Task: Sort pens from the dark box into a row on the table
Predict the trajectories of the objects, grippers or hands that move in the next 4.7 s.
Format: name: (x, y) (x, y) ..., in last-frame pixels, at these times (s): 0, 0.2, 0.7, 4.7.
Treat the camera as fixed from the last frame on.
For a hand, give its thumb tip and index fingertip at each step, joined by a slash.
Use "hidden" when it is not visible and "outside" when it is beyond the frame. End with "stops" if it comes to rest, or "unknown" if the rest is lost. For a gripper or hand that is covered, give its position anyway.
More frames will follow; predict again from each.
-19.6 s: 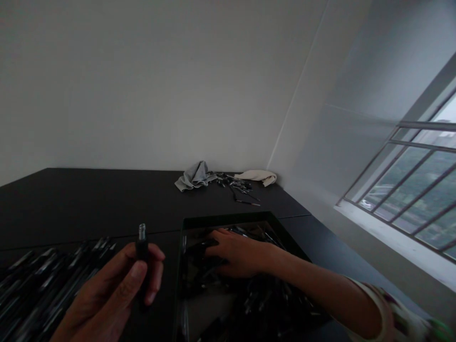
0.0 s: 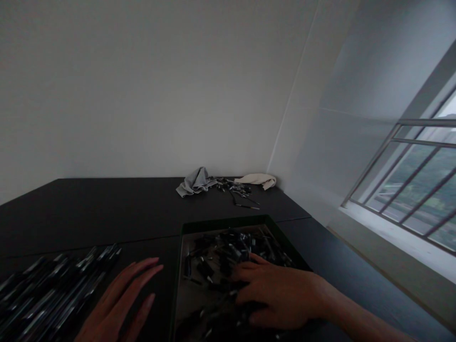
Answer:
left hand: (149, 301)/(160, 269) (162, 288)/(173, 263) (181, 282)/(191, 262) (175, 254)/(179, 257)
right hand: (254, 326)/(237, 315) (255, 303)/(245, 311) (251, 237)/(240, 237) unknown

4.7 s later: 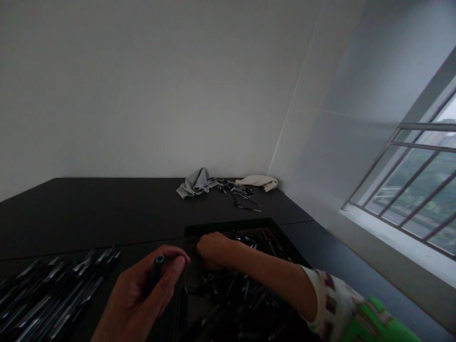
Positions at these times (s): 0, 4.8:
black pen with clear barrel: (154, 275) (205, 286)

